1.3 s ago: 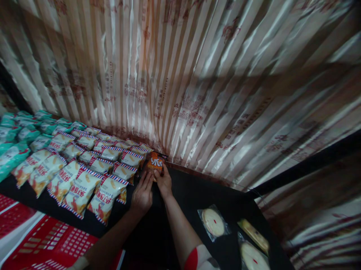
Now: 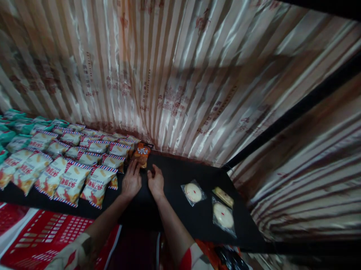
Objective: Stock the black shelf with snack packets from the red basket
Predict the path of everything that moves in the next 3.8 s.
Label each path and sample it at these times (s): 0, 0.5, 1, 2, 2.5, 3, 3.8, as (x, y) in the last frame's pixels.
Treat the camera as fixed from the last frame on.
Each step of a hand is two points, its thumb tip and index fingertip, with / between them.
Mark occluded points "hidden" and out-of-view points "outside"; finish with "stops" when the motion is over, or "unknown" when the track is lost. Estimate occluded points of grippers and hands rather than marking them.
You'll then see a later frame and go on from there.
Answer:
orange and black snack packet: hidden hidden (185, 266) (187, 268) outside outside outside
left hand: (137, 175)/(141, 165) (165, 209)/(172, 203) outside/(187, 263) outside/(186, 267) outside outside outside
right hand: (150, 171)/(152, 165) (173, 205)/(170, 197) outside/(188, 257) outside outside outside outside

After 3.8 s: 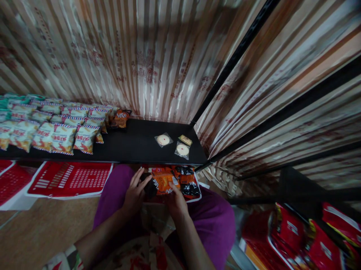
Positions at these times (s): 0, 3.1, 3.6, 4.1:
orange and black snack packet: (162, 184) (154, 179) (155, 180) (157, 175)
left hand: (144, 187)/(151, 176) (153, 172)/(148, 165) (155, 170)/(152, 166) (150, 168)/(142, 164)
right hand: (169, 183)/(167, 179) (167, 178)/(162, 177) (163, 177)/(157, 174) (160, 176)/(156, 173)

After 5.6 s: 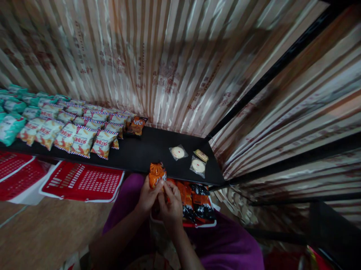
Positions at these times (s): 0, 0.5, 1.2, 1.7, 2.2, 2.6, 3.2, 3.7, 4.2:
orange and black snack packet: (157, 178) (152, 175) (154, 172) (147, 156) (141, 146) (138, 140) (136, 132) (135, 129) (133, 129)
left hand: (163, 181)/(159, 175) (153, 170)/(154, 169) (153, 166)/(153, 165) (143, 167)/(139, 160) (135, 155)/(132, 150) (132, 150)/(130, 144) (133, 151)/(133, 140) (131, 148)/(131, 136) (131, 148)/(131, 137)
right hand: (160, 191)/(161, 181) (159, 182)/(165, 173) (157, 182)/(156, 179) (148, 164)/(149, 162) (139, 156)/(141, 152) (137, 148)/(139, 145) (136, 139)/(137, 137) (134, 136)/(137, 132) (134, 135)/(137, 132)

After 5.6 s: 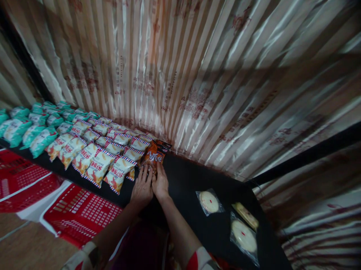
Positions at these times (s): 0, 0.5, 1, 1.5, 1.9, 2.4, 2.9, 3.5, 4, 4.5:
left hand: (150, 182)/(151, 169) (153, 184)/(153, 170) (166, 216)/(173, 208) outside/(221, 269) outside outside outside outside outside outside
right hand: (155, 174)/(158, 163) (158, 187)/(158, 175) (176, 219)/(171, 205) outside outside outside outside outside outside outside

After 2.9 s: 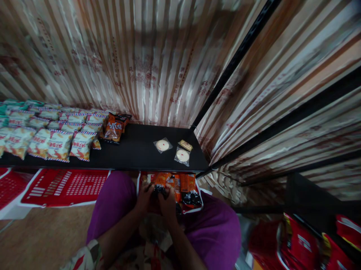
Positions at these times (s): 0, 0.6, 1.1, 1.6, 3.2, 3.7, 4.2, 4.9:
orange and black snack packet: (161, 184) (152, 189) (152, 194) (152, 196) (154, 184) (148, 183) (147, 186) (143, 188)
left hand: (154, 185)/(153, 185) (148, 190)/(145, 189) (147, 195)/(145, 192) (146, 197)/(145, 192) (152, 191)/(152, 189) (145, 184)/(146, 184) (143, 181)/(144, 178) (140, 182)/(144, 180)
right hand: (161, 193)/(165, 186) (157, 196)/(160, 192) (158, 192)/(159, 194) (161, 191)/(157, 192) (153, 199)/(153, 193) unknown

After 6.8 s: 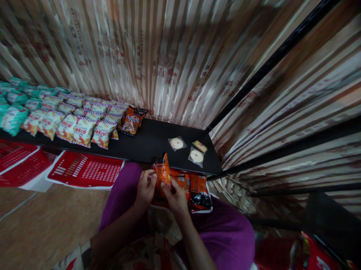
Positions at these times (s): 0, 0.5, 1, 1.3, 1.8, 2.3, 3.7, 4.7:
orange and black snack packet: (162, 175) (156, 176) (153, 172) (152, 169) (149, 163) (142, 148) (132, 128) (128, 126)
left hand: (156, 175)/(155, 173) (151, 172)/(154, 174) (157, 174)/(156, 173) (152, 170)/(154, 168) (147, 163)/(149, 160) (138, 149)/(136, 144) (125, 146)/(129, 138) (122, 142)/(124, 133)
right hand: (162, 183)/(163, 176) (159, 186)/(160, 176) (160, 183)/(155, 177) (160, 178)/(163, 172) (149, 172)/(150, 167) (139, 154)/(143, 150) (130, 132)/(134, 132) (126, 131)/(129, 130)

